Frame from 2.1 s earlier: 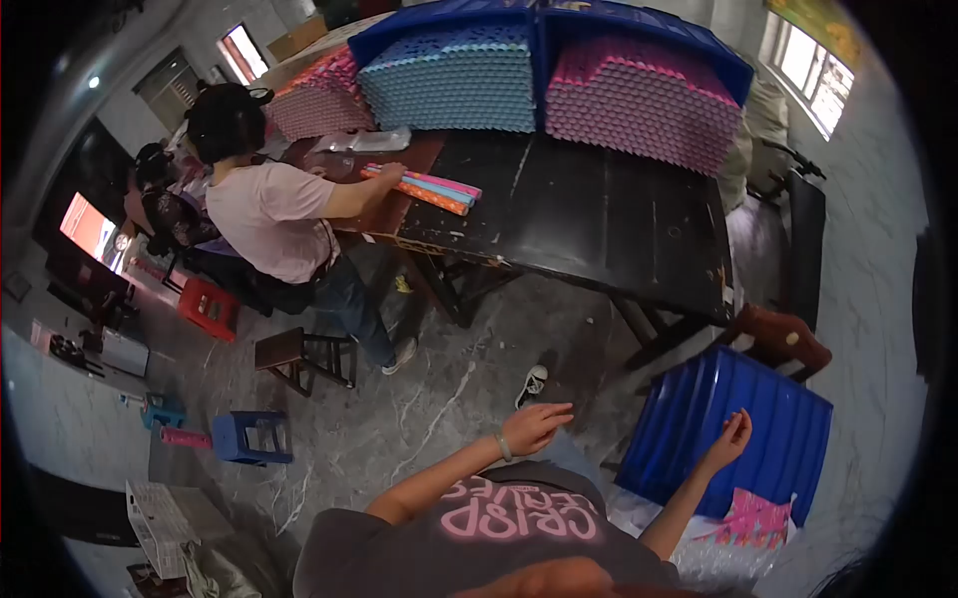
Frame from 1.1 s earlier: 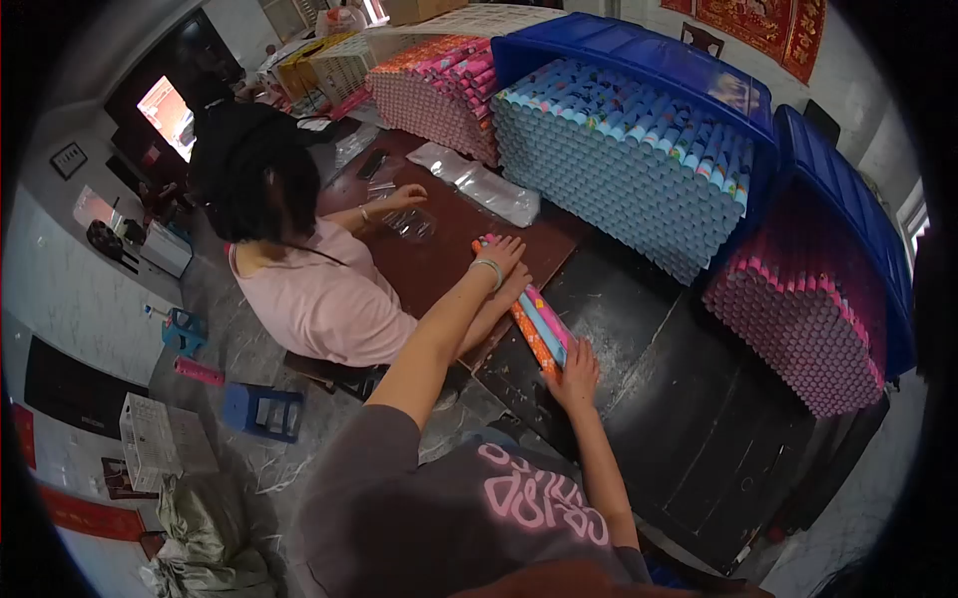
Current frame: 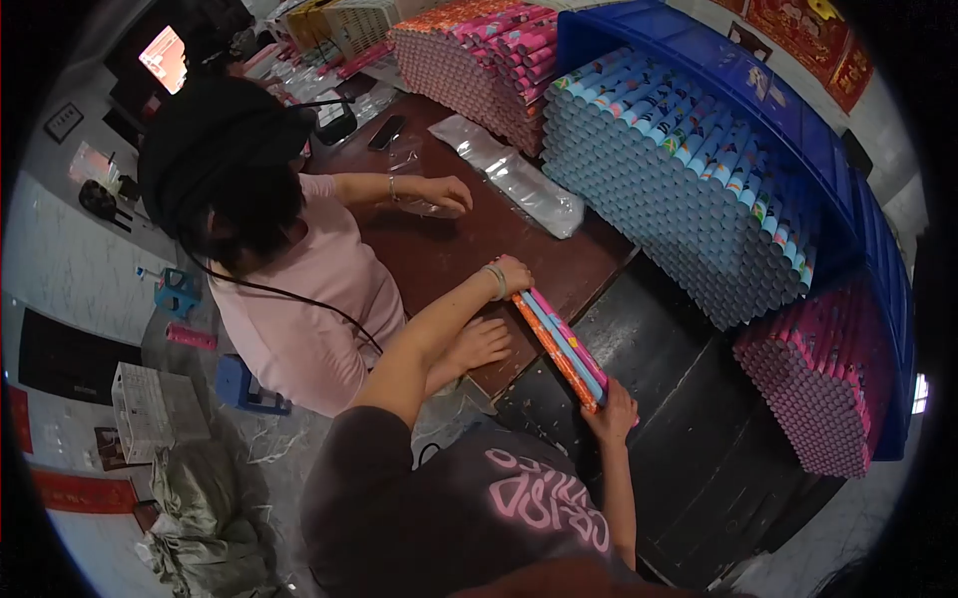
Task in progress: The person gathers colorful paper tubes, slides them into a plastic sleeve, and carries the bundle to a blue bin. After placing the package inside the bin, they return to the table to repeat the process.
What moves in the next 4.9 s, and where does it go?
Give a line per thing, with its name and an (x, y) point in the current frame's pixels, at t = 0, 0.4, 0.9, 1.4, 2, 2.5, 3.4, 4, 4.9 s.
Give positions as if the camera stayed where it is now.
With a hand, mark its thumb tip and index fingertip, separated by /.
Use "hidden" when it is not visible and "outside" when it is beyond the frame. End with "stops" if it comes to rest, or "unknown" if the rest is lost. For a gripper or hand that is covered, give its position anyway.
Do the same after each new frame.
bundle of three colorful paper tubes: (558, 342) (562, 363) (560, 370) (559, 361) (560, 368) (572, 379) (608, 423) (595, 414) (555, 380)
clear plastic sleeve: (416, 191) (416, 191) (416, 191) (416, 191) (416, 191) (416, 191) (416, 191) (416, 191) (561, 374)
left hand: (509, 294)/(521, 287) (501, 317)/(514, 307) (509, 324)/(516, 316) (507, 312)/(510, 308) (507, 323)/(515, 316) (525, 333)/(531, 328) (567, 412)/(608, 376) (580, 427)/(613, 405) (590, 449)/(619, 428)
right hand: (587, 409)/(611, 377) (601, 429)/(623, 395) (605, 438)/(628, 406) (602, 432)/(624, 401) (603, 435)/(624, 403) (613, 445)/(634, 414) (646, 489)/(667, 463) (632, 478)/(653, 452) (605, 459)/(625, 433)

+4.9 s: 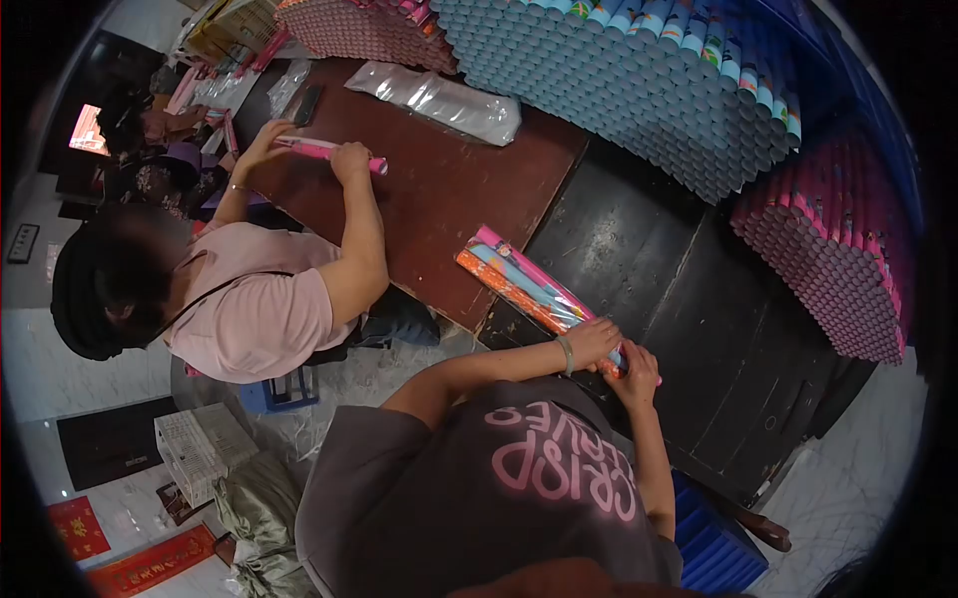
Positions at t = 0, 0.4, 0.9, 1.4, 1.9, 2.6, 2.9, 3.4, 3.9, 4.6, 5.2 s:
bundle of three colorful paper tubes: (539, 296) (548, 307) (550, 311) (569, 322) (572, 328) (591, 372) (593, 377) (588, 378) (593, 415) outside outside
clear plastic sleeve: (531, 290) (550, 301) (590, 306) (619, 328) (661, 366) (665, 426) (671, 436) (659, 460) (634, 496) outside outside
left hand: (593, 364)/(618, 336) (506, 308)/(531, 257) (514, 313)/(535, 272) (516, 313)/(539, 275) (521, 317)/(547, 280) (546, 358)/(593, 315) (573, 398)/(616, 354) (579, 410)/(616, 373) (586, 415)/(594, 419) outside outside
right hand: (611, 373)/(625, 340) (606, 373)/(621, 338) (611, 378)/(635, 351) (631, 376)/(637, 381) (688, 429)/(684, 428) (662, 471)/(657, 469) (666, 470)/(661, 464) (647, 478)/(642, 475) (612, 533)/(609, 530) outside outside

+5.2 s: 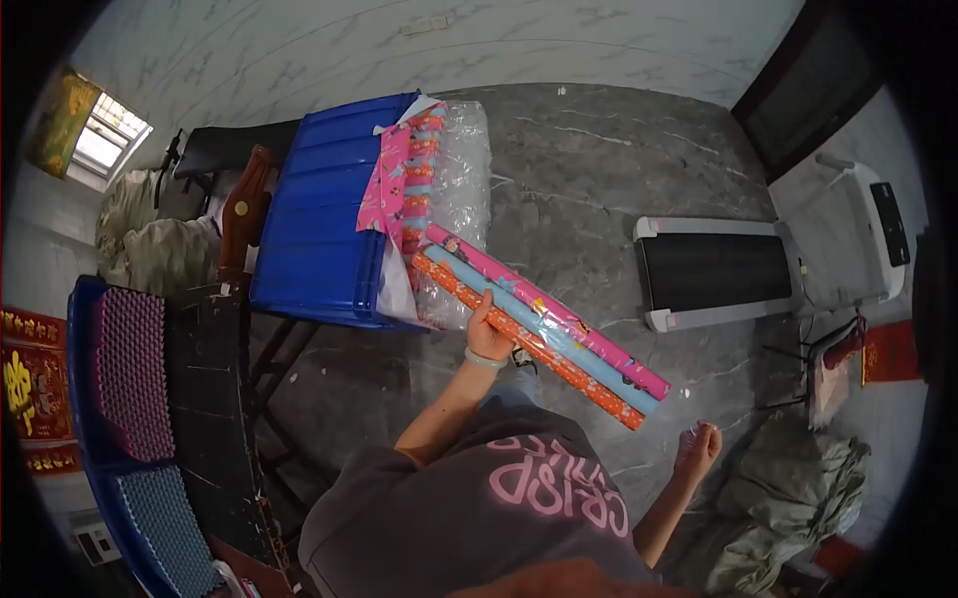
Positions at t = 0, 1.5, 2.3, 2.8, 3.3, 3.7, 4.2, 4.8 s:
bundle of three colorful paper tubes: (539, 323) (486, 151) (491, 148) (494, 139) (492, 146) stops
clear plastic sleeve: (557, 335) (499, 150) (507, 148) (510, 139) (505, 146) stops
left hand: (484, 291)/(508, 276) (433, 160)/(437, 156) (481, 148)/(485, 145) stops
right hand: (706, 432)/(702, 430) (591, 138)/(589, 140) (609, 136)/(606, 135) (609, 127)/(602, 127) (576, 147)/(573, 152) (572, 157)/(574, 160) (574, 164)/(575, 166) (568, 145)/(573, 153)

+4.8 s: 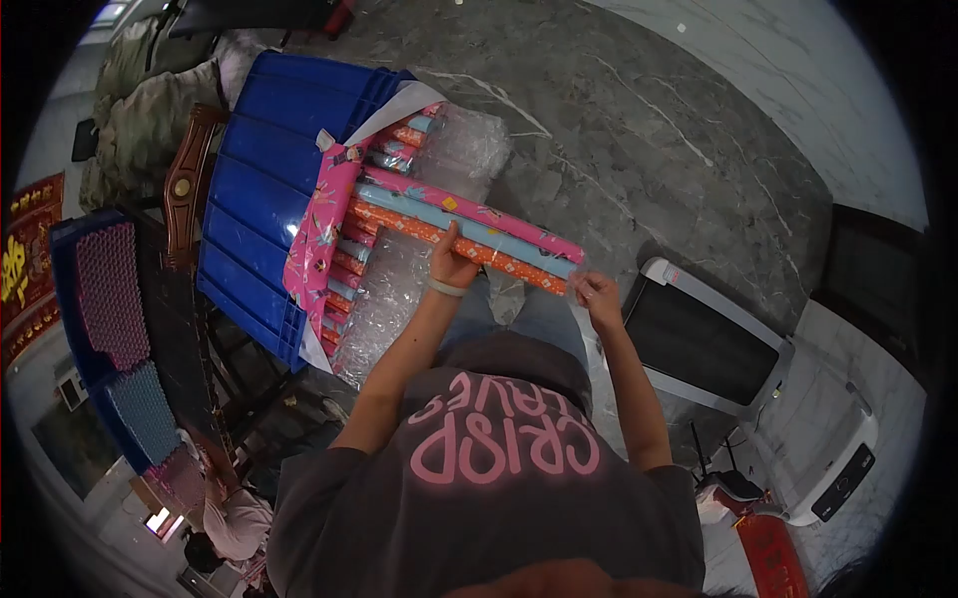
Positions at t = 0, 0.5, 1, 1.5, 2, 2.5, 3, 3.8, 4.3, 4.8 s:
bundle of three colorful paper tubes: (469, 230) (468, 230) (466, 229) (461, 233) (453, 234) (458, 237) (486, 203) (484, 177) (474, 172) (475, 170)
clear plastic sleeve: (484, 236) (483, 237) (481, 235) (476, 241) (467, 241) (471, 244) (499, 210) (498, 183) (487, 178) (487, 177)
left hand: (450, 223)/(465, 214) (447, 225)/(462, 215) (444, 224)/(459, 214) (440, 226)/(453, 216) (441, 231)/(454, 221) (419, 226)/(425, 216) (455, 190)/(458, 185) (438, 157)/(443, 154) (428, 146)/(432, 139) (451, 151)/(455, 146)
right hand: (574, 276)/(573, 286) (570, 273)/(569, 286) (581, 267)/(577, 263) (595, 277)/(586, 279) (557, 287)/(553, 279) (564, 303)/(563, 305) (599, 280)/(597, 281) (588, 249)/(589, 250) (566, 230)/(568, 232) (568, 233)/(571, 238)

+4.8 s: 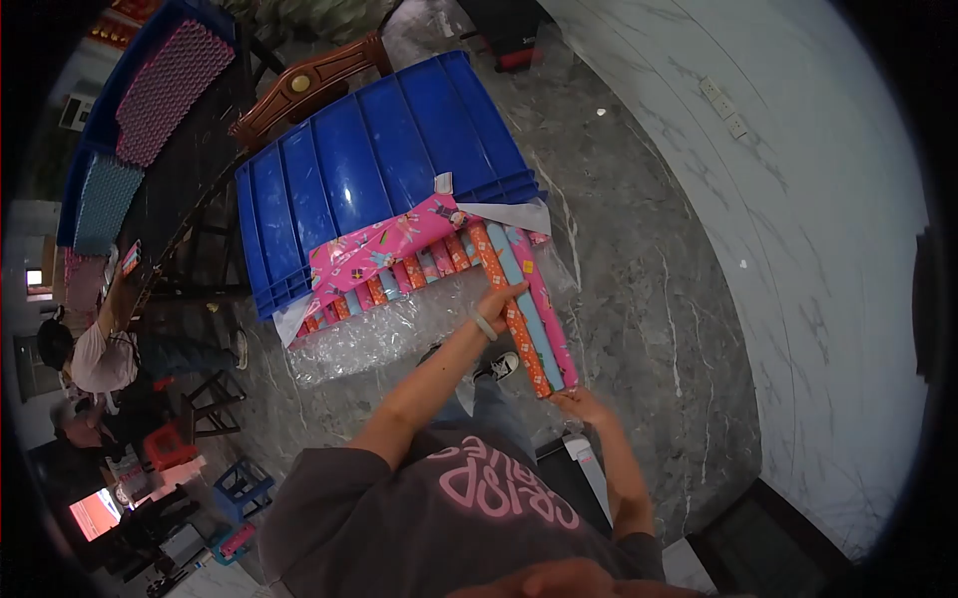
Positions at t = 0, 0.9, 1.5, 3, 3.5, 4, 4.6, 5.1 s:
bundle of three colorful paper tubes: (527, 308) (538, 293) (525, 267) (515, 238) (514, 237) (503, 229) stops
clear plastic sleeve: (531, 320) (545, 305) (531, 278) (518, 250) stops
left hand: (526, 284)/(530, 279) (529, 259)/(533, 256) (533, 280)/(533, 272) (495, 226)/(480, 241) (495, 220)/(481, 235) (517, 303)/(506, 266) (375, 437)/(377, 417) (272, 489)/(267, 475)
right hand: (551, 401)/(548, 403) (559, 369)/(557, 368) (537, 315)/(540, 321) (518, 256)/(515, 268) (517, 246)/(514, 257) (548, 334)/(548, 336) (523, 484)/(528, 483) (388, 419)/(395, 417)

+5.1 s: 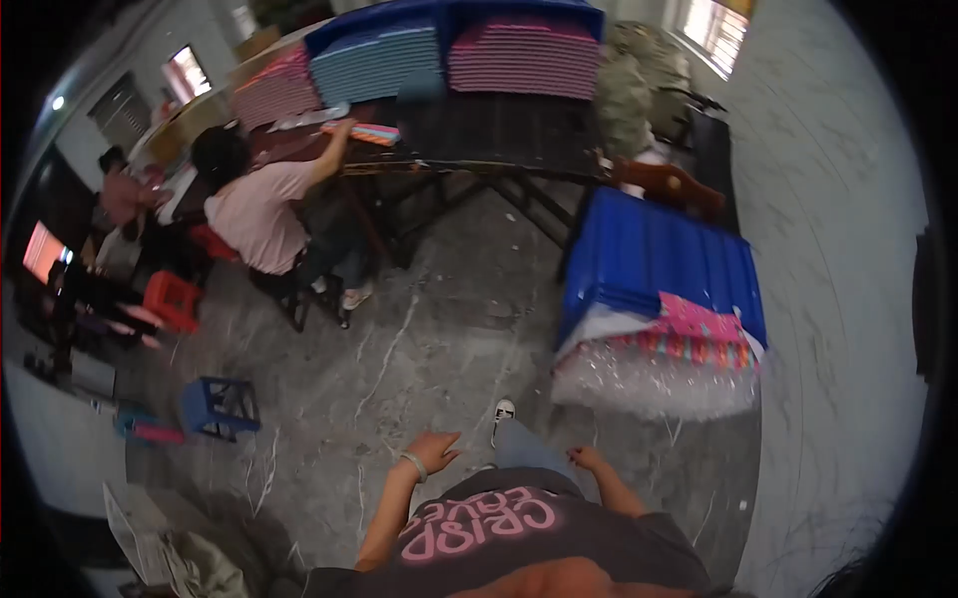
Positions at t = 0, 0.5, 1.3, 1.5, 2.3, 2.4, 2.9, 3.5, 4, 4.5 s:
bundle of three colorful paper tubes: (368, 133) (368, 133) (369, 135) (372, 145) (381, 152) (381, 153) (393, 158) (424, 157) (412, 152) (393, 155)
left hand: (458, 453)/(458, 435) (369, 324)/(366, 316) (360, 104)/(360, 101) (340, 129)/(344, 117) (334, 137)/(338, 134) (335, 144)/(338, 139) (343, 152)/(346, 148) (358, 156)/(361, 152) (353, 153)/(355, 148) (312, 144)/(312, 144)
right hand: (566, 454)/(566, 457) (469, 326)/(471, 328) (373, 127)/(379, 108) (367, 134)/(373, 112) (374, 137)/(376, 122) (376, 138)/(378, 123) (403, 143)/(401, 128) (364, 151)/(367, 139) (357, 150)/(360, 141) (356, 150)/(359, 140)

